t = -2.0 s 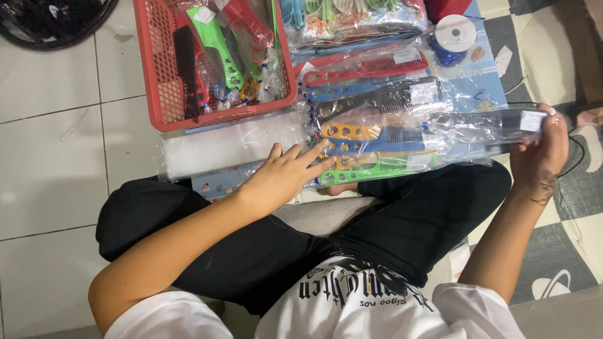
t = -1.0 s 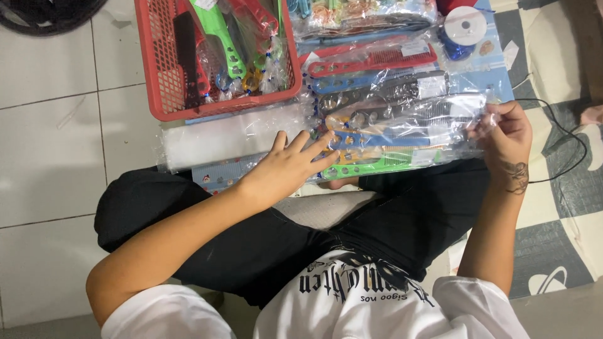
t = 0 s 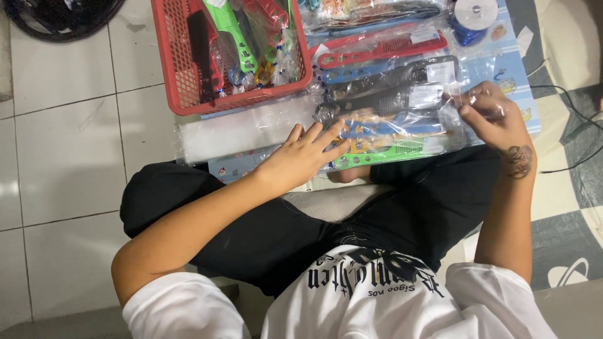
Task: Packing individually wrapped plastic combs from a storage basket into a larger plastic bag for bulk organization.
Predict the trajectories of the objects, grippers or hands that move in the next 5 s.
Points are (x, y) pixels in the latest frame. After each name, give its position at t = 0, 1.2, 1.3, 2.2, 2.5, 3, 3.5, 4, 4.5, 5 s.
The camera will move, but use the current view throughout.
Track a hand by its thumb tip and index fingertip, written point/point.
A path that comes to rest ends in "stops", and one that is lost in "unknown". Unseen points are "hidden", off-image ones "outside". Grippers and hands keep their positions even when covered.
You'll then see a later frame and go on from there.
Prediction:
wrapped red comb: (268, 9) (268, 9) (268, 9) (360, 78) (393, 157) (492, 154) (590, 103) (543, 97) (543, 116) (517, 121)
left hand: (307, 150)/(347, 140) (265, 46)/(291, 16) (260, 50)/(281, 30) (277, 87)/(285, 84) (328, 185)/(338, 199) (356, 203)/(390, 197) (311, 134)/(350, 119) (308, 134)/(349, 120) (325, 143)/(353, 121) (328, 150)/(375, 142)
right hand: (460, 108)/(454, 105) (588, 102)/(579, 96) (574, 107)/(562, 103) (453, 144)/(440, 108) (443, 151)/(424, 108) (557, 132)/(573, 123) outside (593, 111)/outside (597, 118)/outside (569, 114)/(584, 101)

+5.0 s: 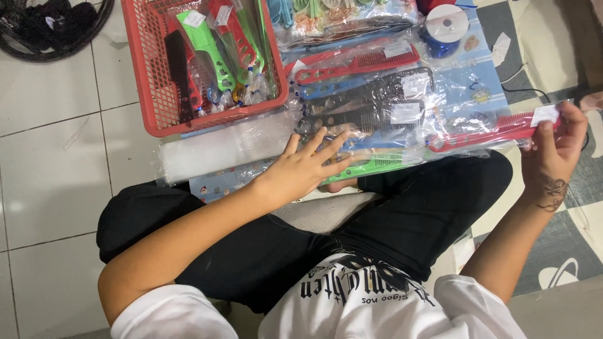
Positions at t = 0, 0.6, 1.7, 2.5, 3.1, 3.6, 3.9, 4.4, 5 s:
wrapped red comb: (495, 131) (428, 146) (369, 163) stops
wrapped red comb: (232, 30) (232, 30) (232, 30) (232, 30) (232, 30) (232, 30) (232, 30) (260, 85) (330, 224)
wrapped green comb: (247, 47) (247, 47) (247, 47) (247, 47) (247, 47) (247, 47) (244, 51) (238, 59) (238, 55)
left hand: (310, 166)/(355, 156) (315, 172)/(353, 159) (305, 166)/(354, 160) (304, 165)/(355, 160) (308, 165)/(357, 161) (212, 79)/(214, 55) (245, 93)/(262, 73) (201, 56)/(233, 35) (271, 175)/(271, 195)
right hand: (545, 122)/(559, 109) (492, 124)/(480, 128) (436, 155)/(427, 144) (480, 127)/(472, 154) (463, 125)/(469, 162) (598, 132)/(578, 151) (584, 144)/(558, 152) (559, 160)/(532, 165) (487, 186)/(407, 160)

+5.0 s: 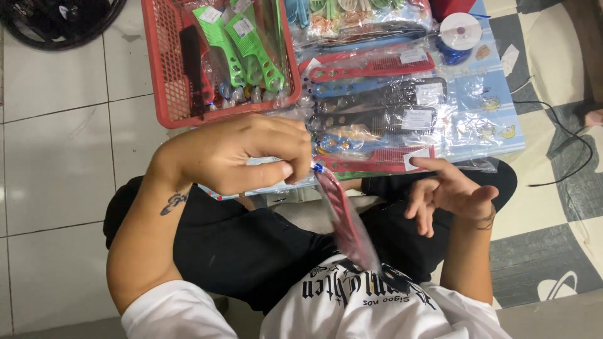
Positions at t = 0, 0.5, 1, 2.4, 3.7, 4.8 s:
wrapped red comb: (345, 217) (380, 226) (444, 186) (489, 113) (374, 92) (368, 94)
left hand: (289, 167)/(287, 186) (305, 198)/(300, 218) (345, 207)/(368, 203) (325, 167)/(352, 141) (323, 166)/(351, 141) (249, 93)/(273, 78)
right hand: (496, 191)/(417, 162) (411, 214)/(372, 208) (493, 191)/(500, 150) (561, 133)/(552, 110) (459, 94)/(445, 84) (565, 126)/(575, 104)

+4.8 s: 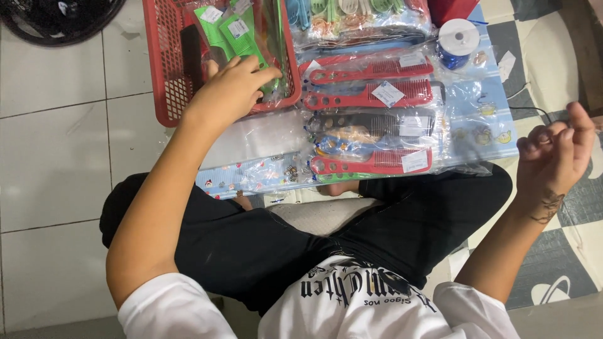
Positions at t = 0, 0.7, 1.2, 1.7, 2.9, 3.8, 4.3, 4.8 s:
wrapped green comb: (248, 49) (386, 131) (449, 182) (575, 141) (505, 141) (429, 147) (384, 142) (372, 142)
left hand: (252, 93)/(276, 78) (339, 222)/(352, 219) (320, 205)/(412, 248) (305, 170)/(344, 140) (307, 169)/(344, 141) (305, 166)/(348, 142) (302, 161)/(351, 144) (293, 155)/(352, 145)
right hand: (565, 132)/(575, 110) (477, 181)/(442, 130) (488, 161)/(530, 122) outside (543, 148)/(568, 132) (499, 154)/(501, 143) (450, 143)/(460, 133) (426, 144)/(448, 128)

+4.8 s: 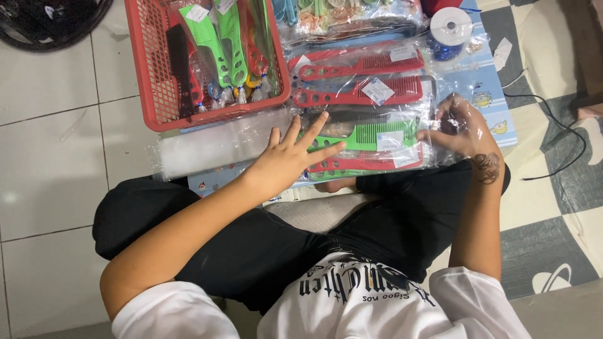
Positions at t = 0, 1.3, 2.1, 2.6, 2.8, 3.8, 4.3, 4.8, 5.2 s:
wrapped green comb: (232, 40) (232, 40) (232, 40) (222, 30) (220, 29) (208, 23) (205, 28) (200, 29) (391, 155)
left hand: (283, 155)/(343, 143) (319, 298)/(313, 286) (238, 80)/(242, 66) (240, 87)/(240, 64) (227, 75)/(224, 74) (199, 66)/(196, 67) (206, 74)/(205, 76) (193, 68)/(186, 70) (322, 197)/(355, 214)
right hand: (419, 138)/(441, 121) (487, 120)/(488, 119) (475, 120)/(479, 118) (475, 120)/(479, 119) (476, 122)/(481, 118) (366, 111)/(382, 67) (367, 110)/(379, 68) (375, 78)/(378, 49) (479, 131)/(441, 64)

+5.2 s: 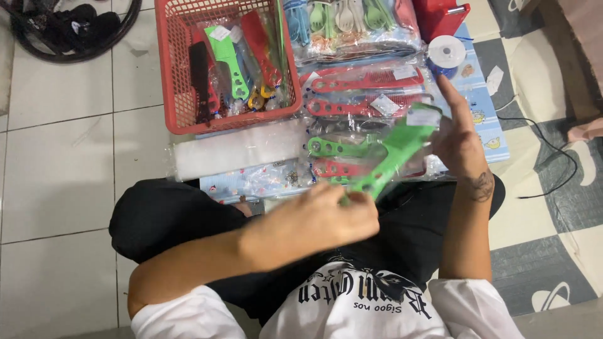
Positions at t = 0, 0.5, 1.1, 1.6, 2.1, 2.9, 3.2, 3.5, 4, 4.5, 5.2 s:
wrapped green comb: (396, 153) (571, 146) (503, 142) (489, 141) (492, 148) (434, 136) (411, 131) (389, 135) (365, 136) stops
wrapped green comb: (227, 61) (227, 61) (227, 61) (227, 61) (227, 61) (227, 61) (227, 61) (227, 61) (227, 61) (224, 59) (291, 65)
left hand: (334, 190)/(363, 205) (315, 175)/(356, 159) (324, 179)/(350, 155) (321, 178)/(347, 156) (321, 179)/(347, 156) (322, 178)/(347, 157) (320, 178)/(347, 156) (320, 177)/(348, 155) (319, 177)/(347, 155) (218, 91)/(235, 83) (269, 107)/(281, 97)
right hand: (472, 134)/(438, 79) outside (542, 152)/(563, 135) (526, 148)/(551, 134) (527, 150)/(542, 136) (485, 143)/(485, 120) (455, 136)/(463, 118) (441, 131)/(446, 132) (480, 117)/(453, 109) (545, 135)/(551, 122) (526, 156)/(523, 142)

